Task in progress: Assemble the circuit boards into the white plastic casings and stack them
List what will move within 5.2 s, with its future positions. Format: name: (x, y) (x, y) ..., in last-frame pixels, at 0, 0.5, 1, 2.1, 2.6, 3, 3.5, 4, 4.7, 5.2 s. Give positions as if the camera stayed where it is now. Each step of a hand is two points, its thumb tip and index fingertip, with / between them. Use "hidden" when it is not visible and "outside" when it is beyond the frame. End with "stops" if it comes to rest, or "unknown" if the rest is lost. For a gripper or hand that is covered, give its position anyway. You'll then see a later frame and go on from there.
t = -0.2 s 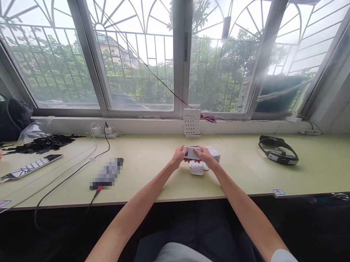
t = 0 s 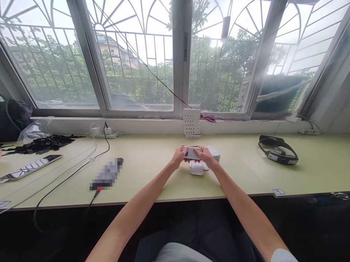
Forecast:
white assembled phone-like device: (191, 153) (191, 153) (192, 152) (193, 152) (193, 152) (193, 152) (192, 153) (189, 152) (191, 149) (210, 146)
left hand: (190, 147)/(187, 150) (191, 146)/(189, 150) (191, 147)/(189, 151) (191, 147)/(190, 148) (192, 148)/(191, 149) (193, 149)/(192, 148) (190, 148)/(190, 148) (187, 150)/(187, 149) (183, 142)/(183, 145) (182, 142)/(183, 145)
right hand: (192, 148)/(194, 152) (193, 147)/(195, 152) (193, 147)/(195, 149) (193, 147)/(195, 149) (196, 145)/(198, 152) (196, 145)/(198, 151) (193, 148)/(193, 150) (187, 158)/(187, 149) (189, 154)/(191, 149) (206, 146)/(212, 146)

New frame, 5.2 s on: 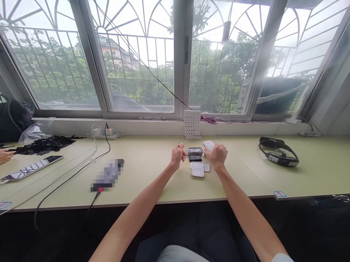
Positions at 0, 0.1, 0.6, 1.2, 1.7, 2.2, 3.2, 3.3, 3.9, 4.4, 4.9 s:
open casing with circuit board: (195, 151) (195, 151) (195, 151) (195, 151) (195, 151) (193, 152) (192, 153) (191, 153) (189, 154) (184, 150) hidden
left hand: (183, 143)/(184, 147) (183, 143)/(184, 147) (183, 144)/(185, 147) (184, 144)/(185, 148) (184, 145)/(186, 149) (185, 146)/(186, 150) (185, 148)/(186, 151) (185, 149)/(184, 150) (189, 151)/(186, 151) (180, 149)/(179, 146) unknown
right hand: (207, 148)/(212, 147) (208, 149)/(213, 149) (208, 151)/(213, 150) (193, 154)/(192, 154) (193, 156)/(192, 157) (194, 157)/(193, 155) (194, 159)/(191, 156) (194, 158)/(191, 156) (192, 157)/(190, 157) (192, 155)/(189, 152) (192, 157)/(192, 152)

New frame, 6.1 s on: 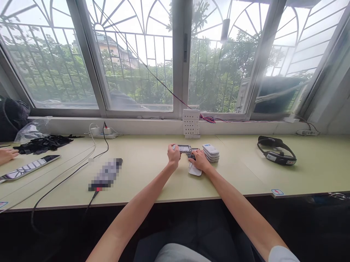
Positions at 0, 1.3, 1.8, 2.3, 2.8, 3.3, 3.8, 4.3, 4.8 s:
open casing with circuit board: (183, 148) (183, 149) (181, 148) (181, 147) (181, 147) (184, 150) (185, 152) (188, 154) (189, 154)
flat black battery-like module: (191, 156) (192, 156) (194, 152) (195, 146) (194, 147) (192, 150) (191, 154) stops
left hand: (178, 146)/(177, 145) (178, 146)/(177, 145) (173, 144)/(175, 145) (170, 141)/(175, 143) (169, 140)/(176, 142) (177, 139)/(181, 144) (187, 146)/(187, 146) (191, 149)/(191, 150) (191, 149)/(191, 149)
right hand: (190, 159)/(190, 155) (191, 159)/(191, 153) (194, 152)/(193, 152) (197, 147)/(197, 147) (195, 148)/(194, 148) (194, 147)/(192, 148) stops

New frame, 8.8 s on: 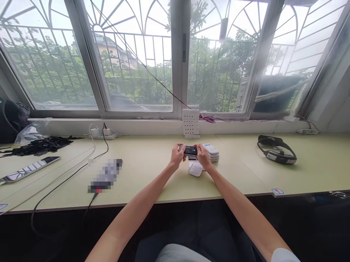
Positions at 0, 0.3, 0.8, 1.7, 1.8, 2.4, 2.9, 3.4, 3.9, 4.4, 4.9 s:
open casing with circuit board: (189, 151) (189, 151) (189, 151) (188, 152) (188, 152) (188, 152) (188, 152) (185, 147) stops
flat black battery-like module: (191, 151) (191, 151) (190, 151) (190, 152) (190, 152) (190, 152) (190, 152) (188, 147) stops
left hand: (186, 145)/(184, 146) (186, 145)/(184, 146) (186, 145)/(184, 146) (187, 146)/(184, 146) (187, 146)/(185, 146) (188, 147)/(184, 147) (188, 148)/(184, 147) (184, 143)/(181, 144) (180, 142)/(177, 143) stops
right hand: (197, 144)/(193, 148) (197, 145)/(193, 148) (197, 145)/(193, 148) (193, 147)/(192, 149) (193, 147)/(192, 149) (192, 147)/(192, 150) (192, 148)/(192, 151) (197, 145)/(193, 148) (187, 164)/(189, 158) (189, 171)/(188, 160) (190, 168)/(189, 157)

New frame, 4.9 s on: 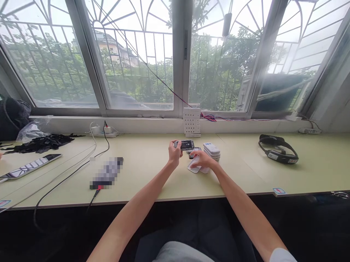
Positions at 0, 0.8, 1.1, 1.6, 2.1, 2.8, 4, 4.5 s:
open casing with circuit board: (184, 145) (185, 146) (186, 149) (188, 153) stops
flat black battery-like module: (186, 145) (187, 146) (187, 149) (189, 153) (186, 151) hidden hidden hidden
white plastic back cover: (194, 164) (200, 150) (199, 148) (192, 145) (192, 150) stops
left hand: (181, 140)/(178, 141) (181, 143)/(180, 143) (179, 141)/(182, 145) stops
right hand: (191, 167)/(190, 156) (199, 148)/(199, 148) (201, 144)/(201, 145) (198, 143)/(196, 146) (192, 149)/(190, 149) (190, 154)/(189, 147) (188, 153)/(190, 147) (189, 152)/(192, 146)

